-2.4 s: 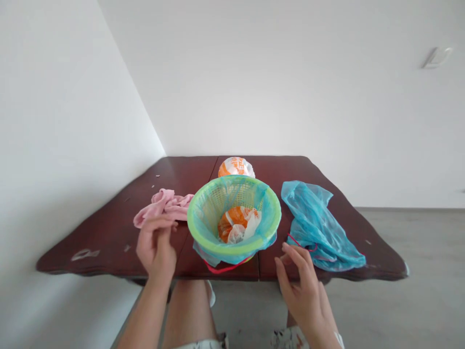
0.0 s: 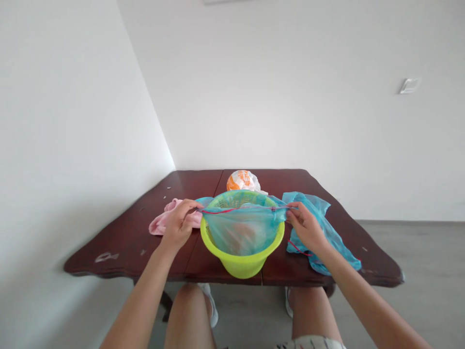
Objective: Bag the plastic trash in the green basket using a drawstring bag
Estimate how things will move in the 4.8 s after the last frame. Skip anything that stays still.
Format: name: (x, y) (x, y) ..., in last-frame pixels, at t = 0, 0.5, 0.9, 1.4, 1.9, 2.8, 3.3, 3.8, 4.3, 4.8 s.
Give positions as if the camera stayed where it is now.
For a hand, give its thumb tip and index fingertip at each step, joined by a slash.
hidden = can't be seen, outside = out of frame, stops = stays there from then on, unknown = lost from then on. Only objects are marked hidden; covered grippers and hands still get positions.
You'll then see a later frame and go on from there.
blue drawstring bag with plastic trash: (243, 223) (244, 217) (246, 219) (242, 220) (245, 221) (249, 226) (237, 232) (229, 235) (256, 248) (267, 256)
left hand: (193, 216)/(201, 211) (200, 197)/(205, 196) (204, 204)/(203, 203) (200, 223)/(194, 227) (196, 246)/(214, 238) (182, 253)/(186, 251) (162, 262)/(164, 256) (128, 223)/(164, 187) (270, 225)/(265, 225) (273, 246)/(264, 254)
right hand: (286, 211)/(286, 209) (287, 204)/(282, 196) (293, 204)/(292, 199) (273, 202)/(279, 205) (258, 193)/(261, 194) (297, 178)/(298, 177) (282, 202)/(274, 188) (270, 214)/(263, 200) (258, 226)/(225, 216) (262, 226)/(233, 225)

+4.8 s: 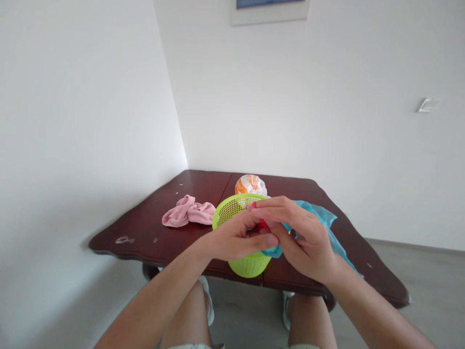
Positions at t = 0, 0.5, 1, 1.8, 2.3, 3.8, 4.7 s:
blue drawstring bag with plastic trash: (274, 247) (260, 237) (252, 230) (259, 246) (268, 228) (290, 170) (281, 186)
left hand: (280, 236)/(271, 246) (265, 200)/(271, 215) (251, 191)/(262, 203) (255, 229)/(281, 204) (247, 264)/(249, 281) (244, 251)/(226, 215) (222, 245)/(224, 244)
right hand: (272, 219)/(252, 213) (274, 212)/(275, 215) (280, 233)/(283, 241) (254, 220)/(244, 219) (281, 190)/(279, 198) (289, 176)/(299, 145) (275, 196)/(276, 189)

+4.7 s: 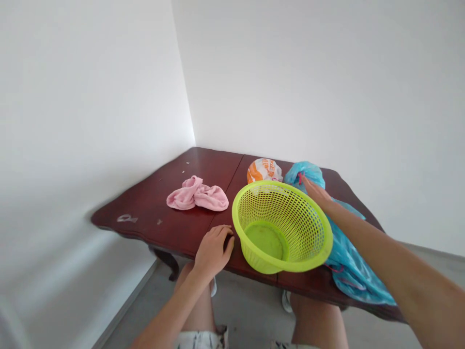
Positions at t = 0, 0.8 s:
right hand: (297, 188)/(297, 179) (340, 285)/(347, 266)

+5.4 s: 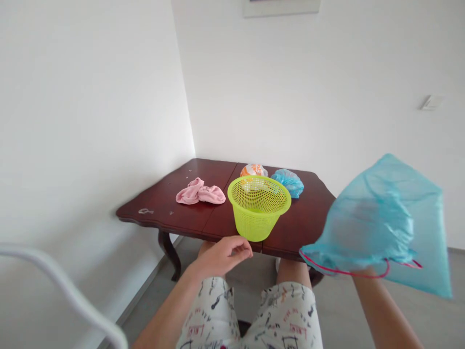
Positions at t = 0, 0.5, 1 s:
pink cloth: (200, 193) (202, 192) (212, 190)
left hand: (252, 251)/(249, 256) (210, 195)/(197, 183) (207, 180)/(206, 176)

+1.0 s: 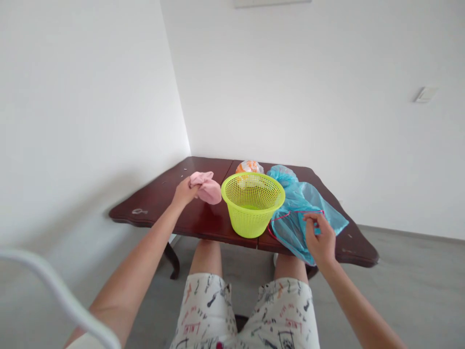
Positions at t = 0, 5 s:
empty blue drawstring bag: (305, 218) (324, 224)
left hand: (201, 178)/(200, 173) (201, 192)/(186, 177)
right hand: (308, 217)/(303, 217) (223, 231)/(225, 201)

